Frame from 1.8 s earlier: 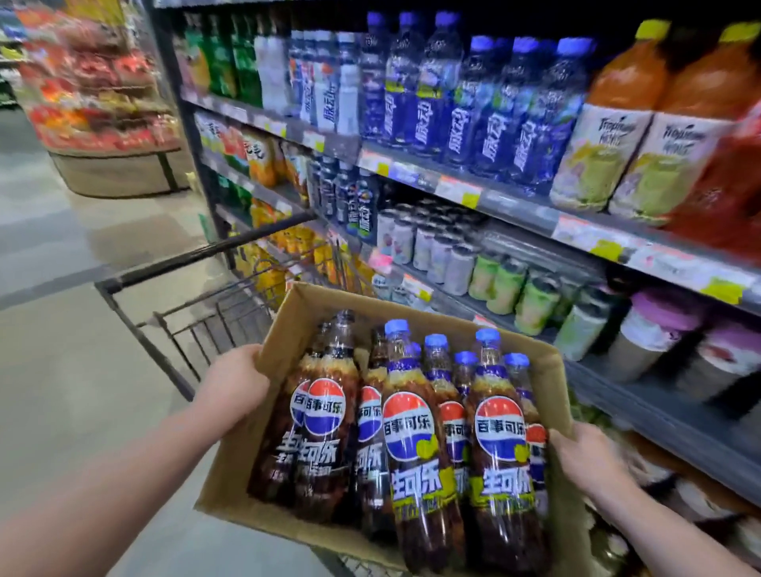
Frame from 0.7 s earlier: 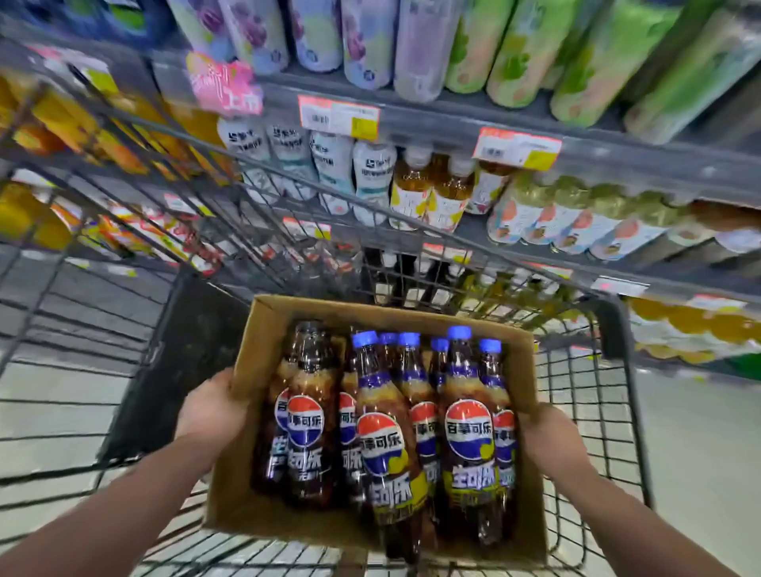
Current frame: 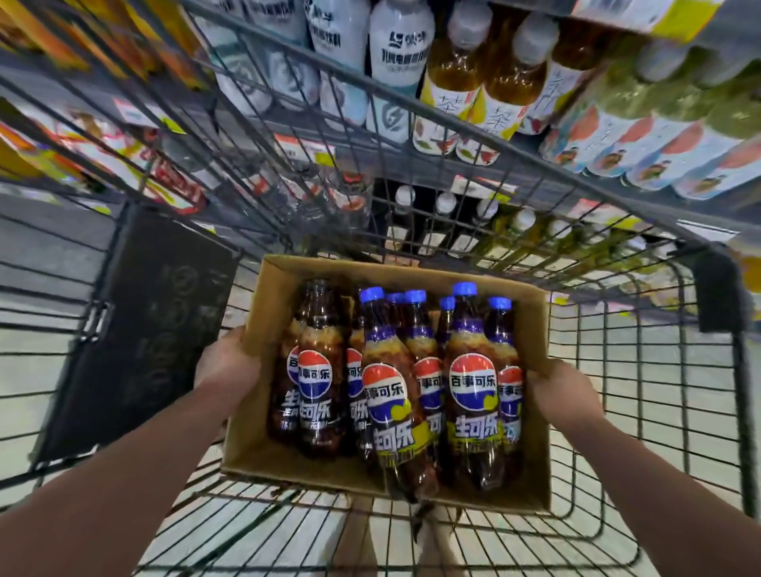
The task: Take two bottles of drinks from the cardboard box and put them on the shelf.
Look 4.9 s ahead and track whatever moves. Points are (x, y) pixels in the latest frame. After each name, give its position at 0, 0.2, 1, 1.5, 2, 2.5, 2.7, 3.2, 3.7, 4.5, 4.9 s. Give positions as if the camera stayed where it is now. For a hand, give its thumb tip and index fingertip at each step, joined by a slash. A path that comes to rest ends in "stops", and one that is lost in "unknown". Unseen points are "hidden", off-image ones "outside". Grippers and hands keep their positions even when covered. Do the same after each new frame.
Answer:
blue-capped Pepsi bottle: (473, 387) (472, 385) (471, 384) (466, 392) (541, 384) hidden hidden hidden hidden hidden hidden
left hand: (256, 352)/(259, 337) (258, 356)/(261, 341) (408, 427)/(362, 379) (431, 413)/(374, 393) (426, 422)/(379, 372) unknown
right hand: (531, 370)/(536, 376) (531, 370)/(535, 375) (436, 396)/(496, 362) (434, 418)/(481, 384) (487, 392)/(537, 355) unknown

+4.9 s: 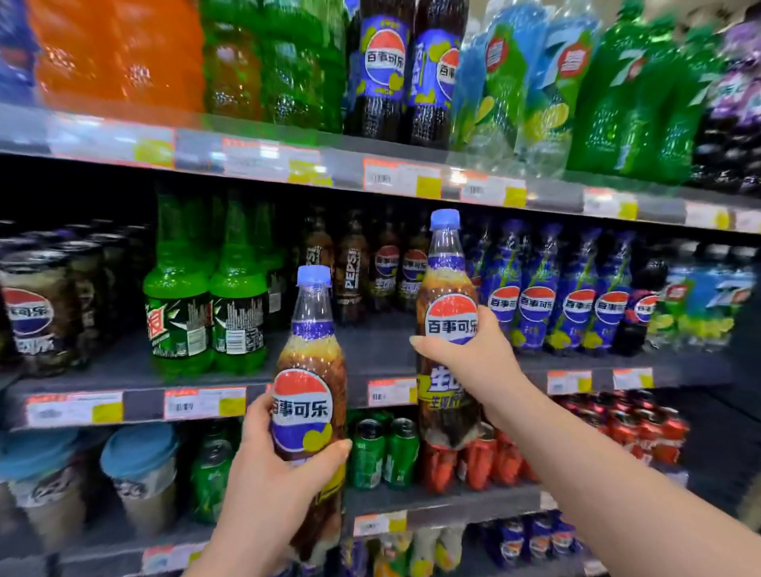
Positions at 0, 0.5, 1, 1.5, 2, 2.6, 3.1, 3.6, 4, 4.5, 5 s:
blue-capped Pepsi bottle: (309, 419) (333, 355) (342, 347) (338, 334) (334, 325) (326, 267) (315, 278) (312, 277) (322, 279) (322, 279) hidden
blue-capped Pepsi bottle: (448, 331) (412, 277) (392, 275) (393, 273) (388, 270) (390, 269) (390, 269) (390, 269) (390, 269) hidden hidden
left hand: (350, 447)/(300, 394) (364, 373)/(312, 338) (373, 367)/(323, 333) (367, 350)/(321, 320) (361, 344)/(322, 313) (357, 285)/(307, 255) (341, 318)/(300, 286) (338, 321)/(295, 288) (350, 321)/(311, 295) outside unknown
right hand: (411, 340)/(446, 310) (387, 282)/(414, 268) (369, 284)/(399, 263) (374, 301)/(401, 273) (367, 300)/(395, 273) (391, 315)/(407, 281) (381, 322)/(393, 293) (384, 321)/(393, 297) (386, 314)/(387, 282) (231, 473)/(200, 416) outside

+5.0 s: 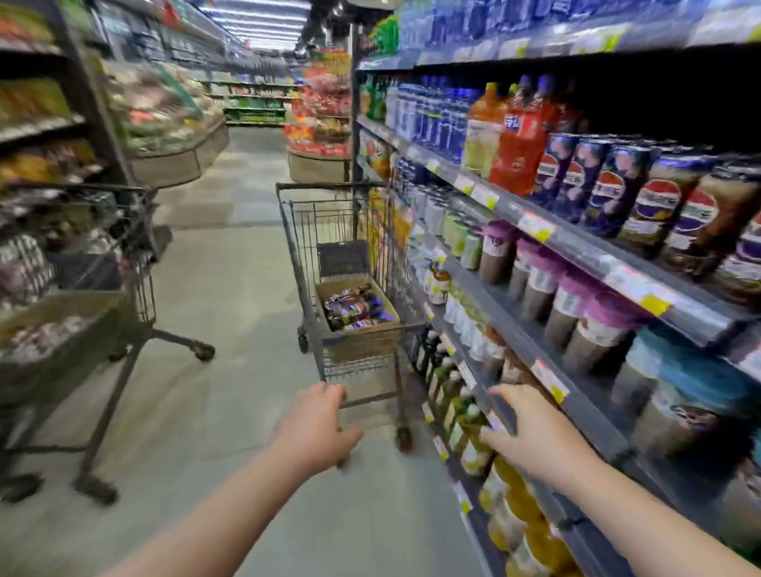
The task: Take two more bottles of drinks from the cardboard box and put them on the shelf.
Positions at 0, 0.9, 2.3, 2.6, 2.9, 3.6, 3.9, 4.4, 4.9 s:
blue-capped Pepsi bottle: hidden (354, 311) (354, 311) (353, 312) (352, 312) (363, 306) (364, 307) (368, 297) (373, 263)
black-capped Pepsi bottle: hidden (349, 305) (349, 305) (350, 303) (350, 303) (350, 305) (350, 306) (353, 294) (359, 253)
left hand: (362, 425)/(345, 396) (332, 276)/(327, 270) (338, 306)/(348, 298) (340, 306)/(346, 303) (339, 304)/(345, 302) (350, 305)/(344, 302) (353, 308)/(345, 305) (355, 295)/(354, 296) (355, 255)/(361, 250)
right hand: (477, 429)/(483, 383) (378, 271)/(382, 266) (340, 304)/(363, 318) (341, 306)/(360, 318) (342, 306)/(359, 318) (353, 298)/(375, 310) (353, 299)/(374, 311) (358, 291)/(377, 298) (363, 259)/(380, 261)

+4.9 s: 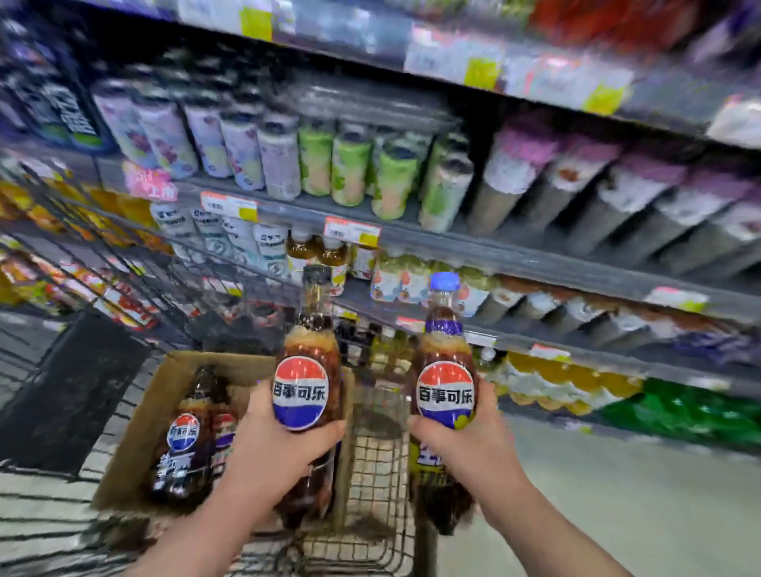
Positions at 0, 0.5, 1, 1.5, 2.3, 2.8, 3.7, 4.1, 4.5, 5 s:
blue-capped Pepsi bottle: (444, 402) outside hidden hidden outside outside outside outside outside outside
black-capped Pepsi bottle: (307, 399) outside outside outside outside outside outside outside outside outside
left hand: (346, 425)/(302, 389) outside unknown
right hand: (409, 420)/(445, 380) outside unknown

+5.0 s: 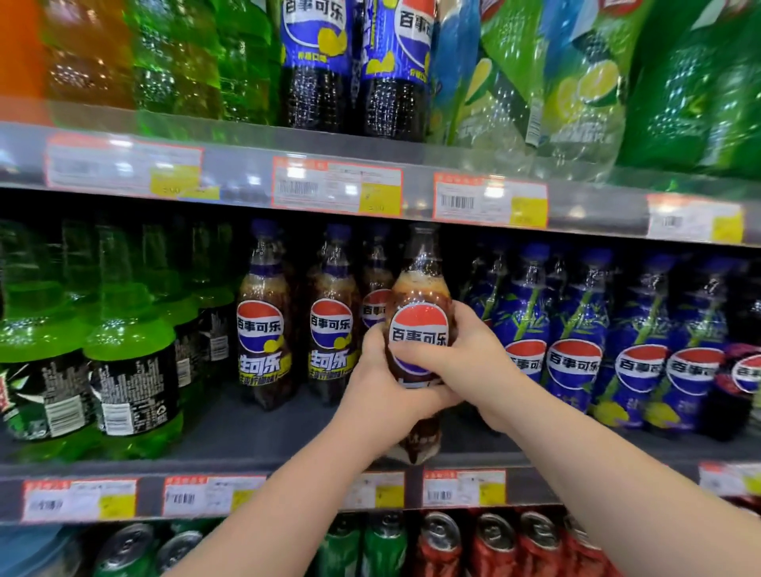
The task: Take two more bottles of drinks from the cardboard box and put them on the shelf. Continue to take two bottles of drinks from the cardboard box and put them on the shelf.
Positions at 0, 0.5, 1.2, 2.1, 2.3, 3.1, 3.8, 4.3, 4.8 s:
black-capped Pepsi bottle: (419, 345) (433, 315) (420, 313) (421, 312) (418, 312) (423, 375) hidden hidden hidden
left hand: (457, 388)/(411, 321) (333, 396)/(306, 363) (324, 408)/(308, 378) (326, 406)/(306, 380) (324, 405)/(306, 379) outside unknown
right hand: (391, 347)/(421, 306) (406, 318)/(444, 291) (391, 333)/(441, 303) (400, 339)/(448, 309) (397, 344)/(431, 312) outside unknown

